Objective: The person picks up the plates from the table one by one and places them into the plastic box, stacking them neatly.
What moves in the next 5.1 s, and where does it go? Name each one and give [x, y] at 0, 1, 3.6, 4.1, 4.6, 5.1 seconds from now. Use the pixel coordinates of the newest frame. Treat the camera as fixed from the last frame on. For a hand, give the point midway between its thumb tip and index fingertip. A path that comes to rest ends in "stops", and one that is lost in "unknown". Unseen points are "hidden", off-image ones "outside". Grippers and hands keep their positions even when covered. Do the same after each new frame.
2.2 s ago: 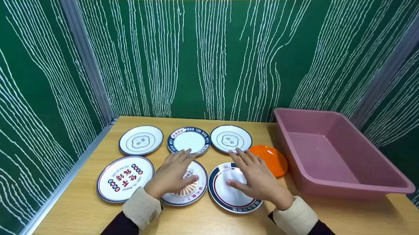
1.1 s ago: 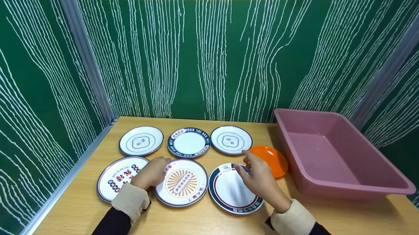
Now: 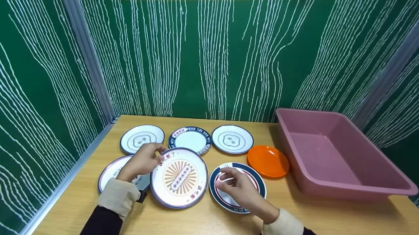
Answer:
white plate with orange sunburst pattern: [179, 178] [200, 173] [329, 137] [328, 147] [323, 153] [321, 158]
left hand: [174, 153] [188, 150] [124, 162] stops
right hand: [224, 175] [230, 171] [369, 136] [364, 145] [353, 153] [347, 159]

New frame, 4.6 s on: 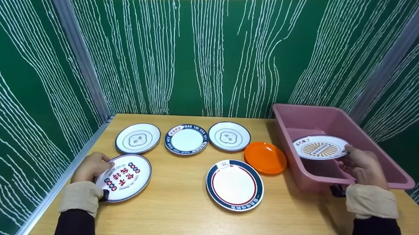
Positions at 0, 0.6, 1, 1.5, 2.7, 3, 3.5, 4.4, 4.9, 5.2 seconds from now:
white plate with orange sunburst pattern: [321, 148] [319, 153] [314, 153] [313, 154] stops
white plate with red Chinese characters: [123, 178] [123, 178] [123, 178] [123, 178] [122, 177] [124, 174] [129, 163] [153, 151] [171, 151] [181, 151]
left hand: [119, 162] [119, 162] [119, 162] [119, 161] [111, 164] [112, 157] [119, 148] [138, 137] [155, 138] [164, 140]
right hand: [350, 147] [344, 153] [341, 145] [361, 147] [364, 141] [359, 129] [338, 123] [294, 129] [283, 134] [278, 136]

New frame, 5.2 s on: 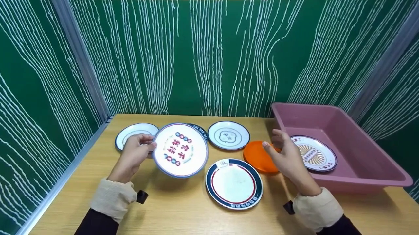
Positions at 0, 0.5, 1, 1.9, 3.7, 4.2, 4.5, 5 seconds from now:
white plate with red Chinese characters: [180, 150] [196, 153] [210, 153] [231, 156] hidden [332, 139] [328, 144] [321, 151]
left hand: [163, 139] [178, 143] [190, 147] [209, 157] [221, 176] stops
right hand: [276, 134] [265, 140] [255, 147] [265, 146] unknown

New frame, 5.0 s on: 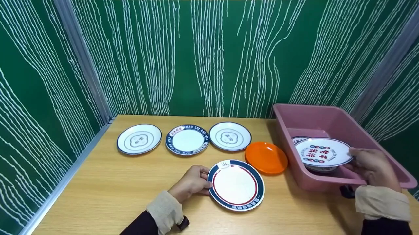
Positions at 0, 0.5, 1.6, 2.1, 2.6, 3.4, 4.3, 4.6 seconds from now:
plate with navy rim and red ring: [236, 185] [236, 185] [236, 185] [236, 185] [236, 184] [236, 174] [235, 157] [235, 153]
left hand: [221, 179] [221, 179] [221, 179] [221, 179] [221, 176] [218, 166] [218, 156] [218, 155]
right hand: [358, 150] [353, 153] [349, 150] [353, 146] [352, 136] [314, 129] [271, 141] [267, 143]

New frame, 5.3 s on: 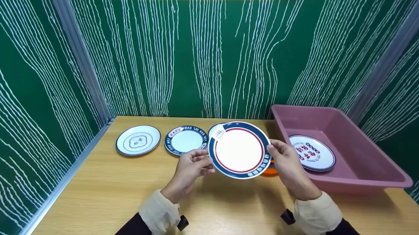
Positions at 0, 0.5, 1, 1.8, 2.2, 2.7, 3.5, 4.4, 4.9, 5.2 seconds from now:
plate with navy rim and red ring: [240, 150] [266, 139] [295, 134] [313, 138] [321, 139] [319, 142] [315, 147] [315, 152] stops
left hand: [219, 153] [195, 149] [154, 147] [135, 152] [134, 153] [134, 154] [133, 154] [125, 154] [121, 152] [123, 148]
right hand: [275, 141] [303, 128] [333, 125] unknown

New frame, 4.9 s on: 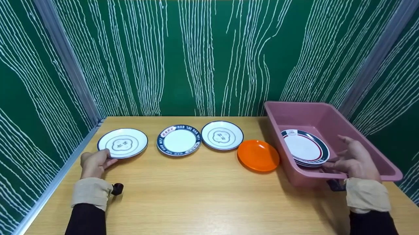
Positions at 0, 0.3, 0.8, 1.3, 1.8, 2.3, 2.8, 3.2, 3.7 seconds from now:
white plate with blue flower outline: [122, 144] [125, 140] [135, 130] [156, 125] [177, 127] [202, 135] [219, 146] [223, 149] [227, 147]
left hand: [111, 154] [113, 150] [123, 138] [142, 131] [161, 132] [184, 139] [198, 147] [203, 150] [205, 149]
right hand: [344, 136] [349, 138] [342, 125] [316, 121] [295, 124] [278, 129] [263, 138] [260, 145] [265, 142]

